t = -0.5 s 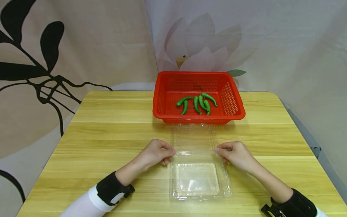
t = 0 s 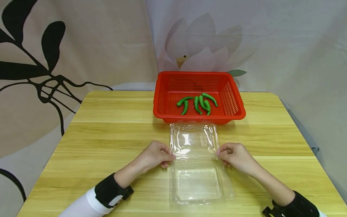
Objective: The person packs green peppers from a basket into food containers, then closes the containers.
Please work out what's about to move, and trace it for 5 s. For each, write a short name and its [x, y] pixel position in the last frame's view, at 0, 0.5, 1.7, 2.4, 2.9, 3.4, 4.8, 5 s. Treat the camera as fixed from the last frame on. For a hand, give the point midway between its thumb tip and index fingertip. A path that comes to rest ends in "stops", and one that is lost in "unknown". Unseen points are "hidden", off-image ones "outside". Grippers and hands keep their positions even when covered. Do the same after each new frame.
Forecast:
clear plastic clamshell container: [197, 164] [197, 164] [195, 159] [194, 151] [191, 150] [189, 149] [178, 145] [177, 145]
left hand: [172, 158] [171, 159] [170, 154] [171, 147] [167, 147] [165, 146] [154, 143] [153, 143]
right hand: [214, 155] [214, 156] [214, 154] [211, 146] [208, 143] [207, 142] [210, 138] [211, 135]

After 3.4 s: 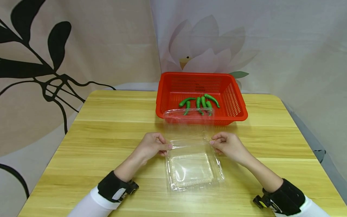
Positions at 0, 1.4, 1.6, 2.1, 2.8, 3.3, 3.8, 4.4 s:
clear plastic clamshell container: [191, 149] [180, 145] stops
left hand: [167, 146] [156, 142] [155, 143] stops
right hand: [209, 142] [212, 139] [213, 136] [215, 112] [211, 89] [210, 88] [207, 94] [207, 100]

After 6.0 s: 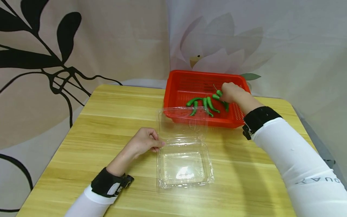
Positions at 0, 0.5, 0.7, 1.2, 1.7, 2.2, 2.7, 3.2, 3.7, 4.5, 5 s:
green pepper: [224, 98] [226, 91] [225, 91] [223, 91] [221, 91] [205, 107] [188, 143] [185, 156] stops
right hand: [220, 99] [220, 92] [219, 92] [218, 93] [215, 93] [200, 110] [184, 146] [182, 160] [183, 162] [183, 153] [194, 109]

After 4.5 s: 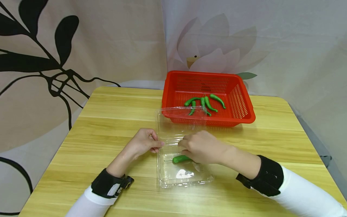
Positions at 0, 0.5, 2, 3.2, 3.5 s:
green pepper: [219, 99] [219, 99] [219, 99] [216, 98] [220, 87]
right hand: [181, 152] [192, 108] [213, 90] [212, 97] [214, 88]

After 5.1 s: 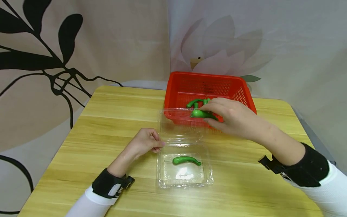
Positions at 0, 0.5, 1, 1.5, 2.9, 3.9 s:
green pepper: [207, 115] [187, 147] [184, 162] [184, 165] [187, 165] [187, 165]
right hand: [200, 118] [182, 152] [181, 166] [182, 168] [185, 128] [202, 83]

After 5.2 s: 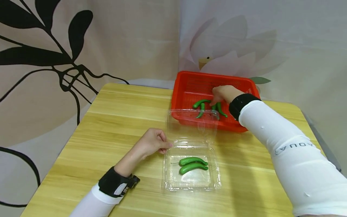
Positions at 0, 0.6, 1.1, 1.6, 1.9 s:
pair of green peppers: [217, 109] [220, 110] [221, 109] [225, 101] [230, 92]
right hand: [211, 102] [211, 107] [212, 109] [217, 101] [220, 93]

